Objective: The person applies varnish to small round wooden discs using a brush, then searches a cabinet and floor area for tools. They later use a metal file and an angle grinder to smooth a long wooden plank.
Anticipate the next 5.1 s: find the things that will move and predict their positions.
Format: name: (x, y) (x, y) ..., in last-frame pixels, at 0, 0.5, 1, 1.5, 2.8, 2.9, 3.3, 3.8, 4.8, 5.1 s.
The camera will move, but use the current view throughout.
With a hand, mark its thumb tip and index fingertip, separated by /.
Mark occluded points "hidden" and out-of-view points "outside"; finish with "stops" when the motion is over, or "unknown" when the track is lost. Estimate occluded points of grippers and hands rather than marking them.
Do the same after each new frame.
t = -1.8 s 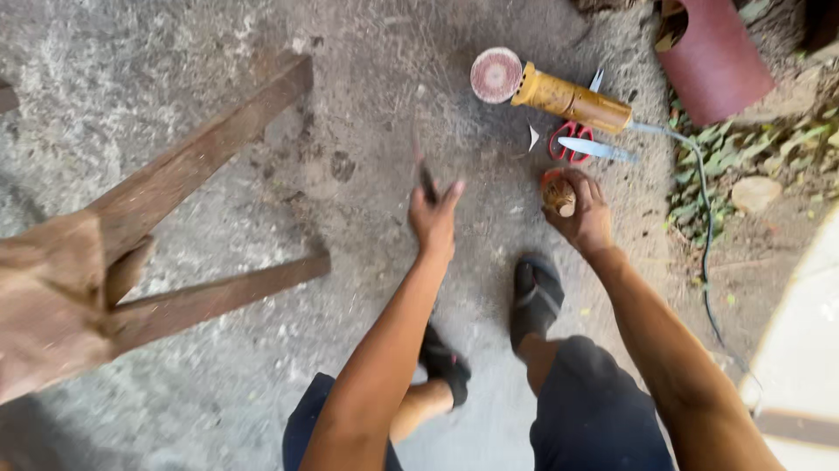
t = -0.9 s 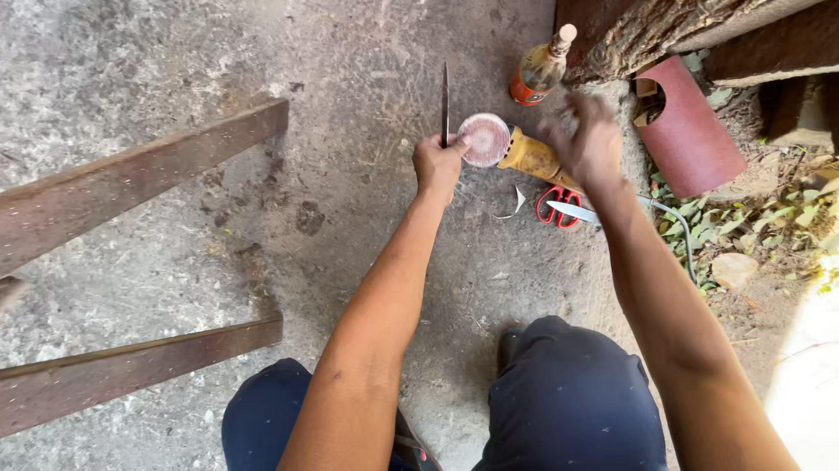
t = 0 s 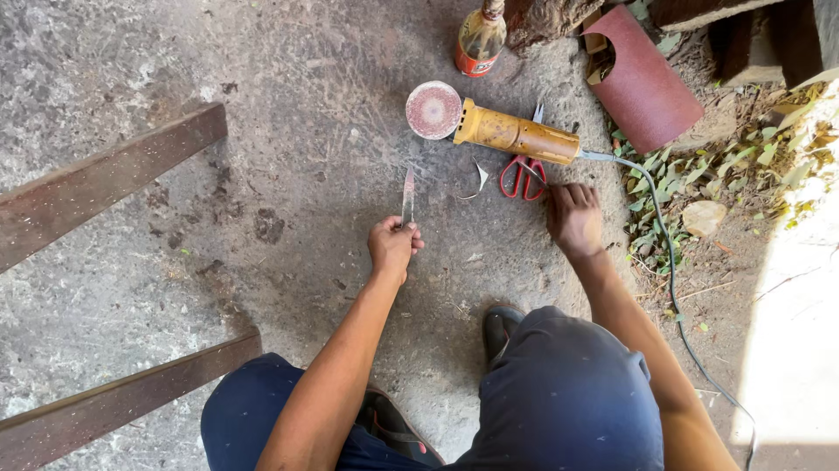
pointed steel blade with red markings: (408, 207) (410, 204) (376, 183) hidden hidden hidden hidden hidden hidden hidden
plain pointed steel blade: (540, 178) (501, 217) (501, 221) hidden hidden hidden hidden hidden hidden hidden
left hand: (412, 223)/(414, 225) (406, 221)/(412, 222) (381, 210)/(385, 204) unknown
right hand: (551, 193)/(553, 187) (507, 221)/(509, 216) (488, 141)/(494, 107) unknown

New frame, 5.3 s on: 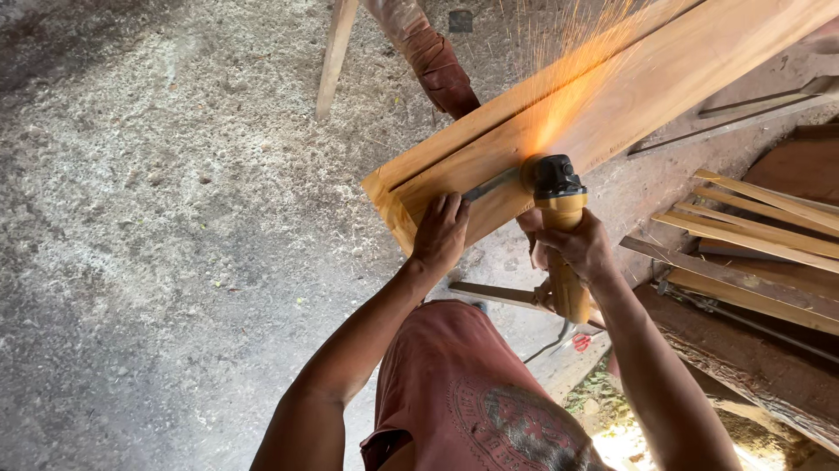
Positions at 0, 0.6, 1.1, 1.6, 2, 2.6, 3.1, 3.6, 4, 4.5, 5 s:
pointed steel blade with red markings: (485, 187) (487, 189) (487, 191) (486, 196) (489, 197) (493, 203) (490, 203) (492, 202) (491, 202) (483, 205) (498, 204)
yellow angle grinder: (562, 230) (575, 226) (548, 253) (554, 267) (558, 258) (565, 265) (569, 251) (575, 248) (568, 254) (544, 254) (597, 269)
left hand: (462, 221)/(465, 202) (465, 219)/(466, 206) (463, 212)/(460, 195) (464, 213)/(467, 209) (463, 218)/(468, 212) (471, 220)/(469, 215) (466, 220)/(465, 224) (467, 219)/(465, 221) (465, 218)/(464, 222) (463, 216)/(463, 220) (466, 217)/(468, 210)
right hand: (538, 233)/(549, 217) (549, 225)/(560, 209) (525, 261)/(540, 240) (529, 278)/(545, 249) (535, 264)/(546, 241) (541, 270)/(556, 244) (544, 253)/(554, 238) (548, 251)/(556, 231) (542, 257)/(554, 238) (520, 261)/(532, 238) (574, 270)/(588, 256)

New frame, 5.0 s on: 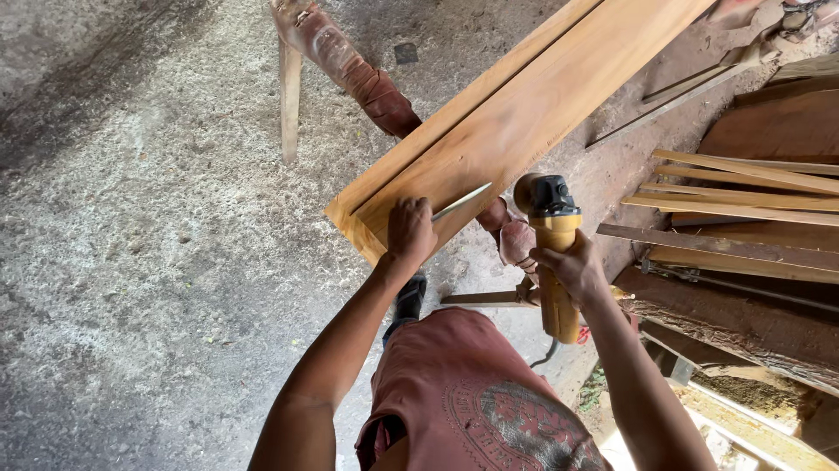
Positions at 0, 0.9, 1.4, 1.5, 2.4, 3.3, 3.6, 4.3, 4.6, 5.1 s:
pointed steel blade with red markings: (454, 205) (456, 212) (448, 218) (442, 218) (438, 218) (446, 209) (434, 212) stops
yellow angle grinder: (554, 249) (552, 244) (546, 263) (540, 265) (541, 253) (567, 253) (640, 281) (699, 375) (689, 381) (578, 308)
left hand: (427, 222)/(428, 216) (428, 227)/(433, 224) (426, 236)/(427, 228) (425, 232)/(421, 228) (425, 230)/(415, 229) (442, 236)/(437, 217) (580, 356)/(610, 314) (679, 423)/(652, 382) (656, 421)/(658, 404) (518, 362)/(516, 345)
right hand: (533, 254)/(545, 238) (530, 252)/(540, 236) (524, 270)/(533, 252) (519, 272)/(529, 254) (523, 263)/(527, 243) (546, 254)/(560, 239) (615, 271)/(629, 266) (675, 374)/(692, 375) (677, 394)/(654, 366) (563, 316)/(576, 317)

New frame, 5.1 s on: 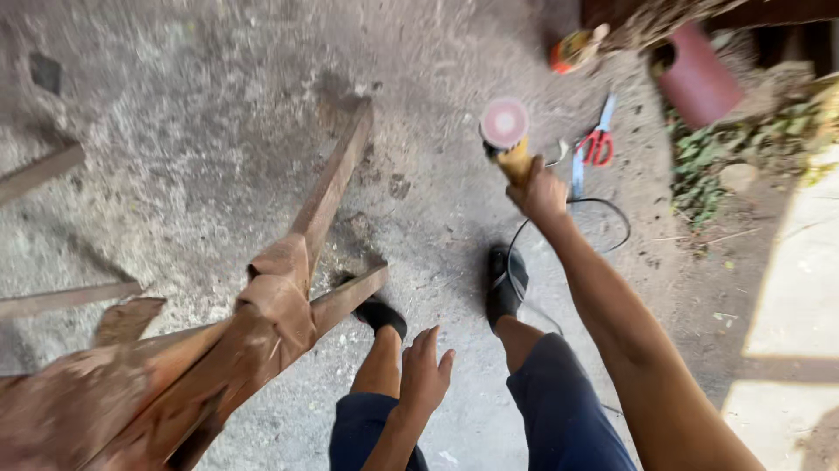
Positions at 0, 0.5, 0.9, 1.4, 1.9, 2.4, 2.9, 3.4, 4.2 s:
yellow angle grinder: (515, 160) (520, 106) (514, 114) (507, 131) (507, 131) (507, 131) (507, 131) (507, 131) hidden
left hand: (452, 352)/(436, 327) (440, 329)/(428, 309) (443, 335)/(436, 320) (399, 454)/(374, 406) outside outside outside outside outside
right hand: (511, 188)/(535, 167) (508, 130)/(534, 113) (500, 155)/(543, 123) (412, 418)/(440, 416) outside outside outside outside outside

